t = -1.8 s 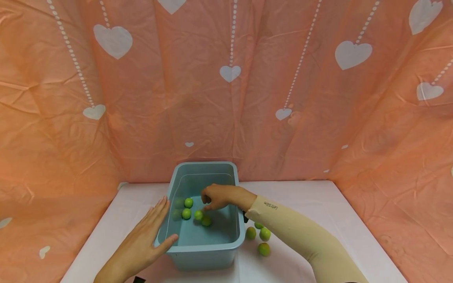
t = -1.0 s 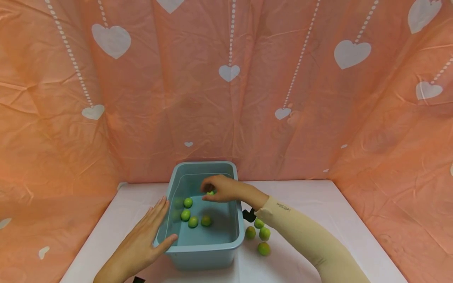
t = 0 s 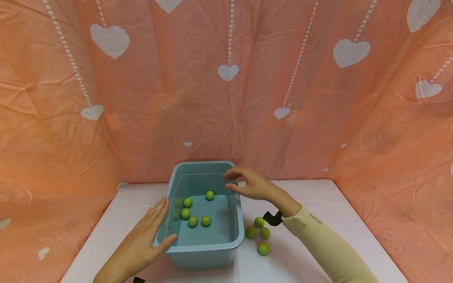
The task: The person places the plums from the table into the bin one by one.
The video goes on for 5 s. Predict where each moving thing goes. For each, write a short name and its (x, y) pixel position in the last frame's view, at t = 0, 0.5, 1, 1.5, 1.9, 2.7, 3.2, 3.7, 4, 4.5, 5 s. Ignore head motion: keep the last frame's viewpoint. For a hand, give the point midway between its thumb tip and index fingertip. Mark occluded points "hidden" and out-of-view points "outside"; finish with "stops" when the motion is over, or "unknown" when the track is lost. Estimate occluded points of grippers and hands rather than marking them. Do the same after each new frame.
green plum: (259, 222) (259, 222) (259, 222) (259, 222) (259, 222) (259, 222) (259, 222) (258, 217) (258, 211) (256, 201) (253, 193)
right hand: (223, 184) (239, 183) (249, 191) (254, 203) (257, 213) (256, 223) (256, 223) (256, 218) (255, 213) (253, 203) (251, 195)

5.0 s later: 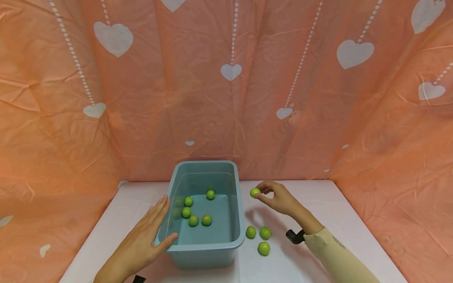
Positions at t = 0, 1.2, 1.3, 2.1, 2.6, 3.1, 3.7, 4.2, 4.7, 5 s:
green plum: (255, 193) (238, 183) (235, 183) (222, 187) (216, 191) (210, 194) (209, 194) (209, 197) (207, 200) (207, 201)
right hand: (252, 195) (235, 185) (232, 185) (220, 189) (213, 192) (206, 196) (205, 196) (205, 198) (204, 201) (204, 203)

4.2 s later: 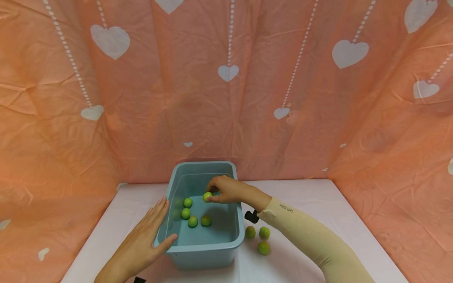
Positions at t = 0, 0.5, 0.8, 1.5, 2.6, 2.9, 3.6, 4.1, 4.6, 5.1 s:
green plum: (208, 197) (206, 200) (206, 202) (206, 207) hidden hidden hidden hidden hidden hidden
right hand: (204, 199) (203, 202) (203, 203) (204, 208) (202, 196) (207, 191) (226, 183) (242, 189) (252, 203) (258, 216)

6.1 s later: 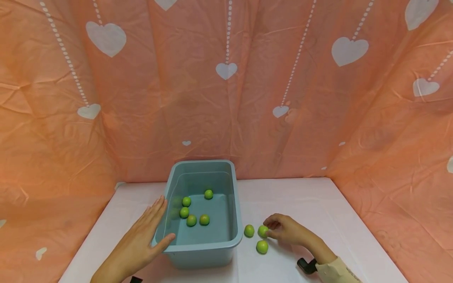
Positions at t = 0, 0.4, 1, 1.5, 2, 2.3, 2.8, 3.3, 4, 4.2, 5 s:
green plum: (263, 231) (263, 231) (262, 229) (260, 219) (257, 211) (256, 208) (255, 199) (251, 192) (239, 190) (234, 190) (220, 192)
right hand: (262, 231) (262, 232) (260, 230) (257, 221) (255, 214) (254, 210) (252, 202) (249, 195) (237, 192) (232, 193) (219, 194)

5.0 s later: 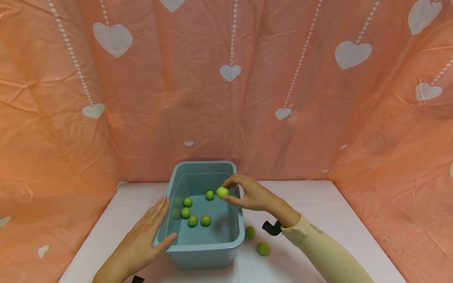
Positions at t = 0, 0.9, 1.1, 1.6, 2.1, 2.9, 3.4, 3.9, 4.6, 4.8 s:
green plum: (222, 193) (207, 197) (204, 198) (200, 200) (203, 200) (205, 207) (221, 197) stops
right hand: (221, 195) (207, 199) (204, 200) (201, 203) (203, 203) (205, 210) (200, 205) (200, 194) (214, 183) (220, 183)

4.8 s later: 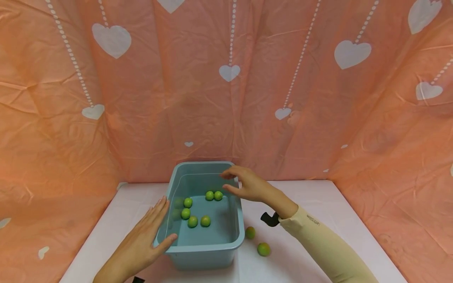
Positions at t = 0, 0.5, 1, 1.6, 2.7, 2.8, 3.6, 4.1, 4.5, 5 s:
green plum: (250, 233) (250, 233) (250, 233) (250, 233) (250, 233) (250, 233) (250, 232) (250, 225) (251, 217) (251, 209)
right hand: (220, 184) (233, 186) (247, 196) (251, 211) (249, 228) (249, 229) (249, 234) (248, 227) (248, 219) (248, 212)

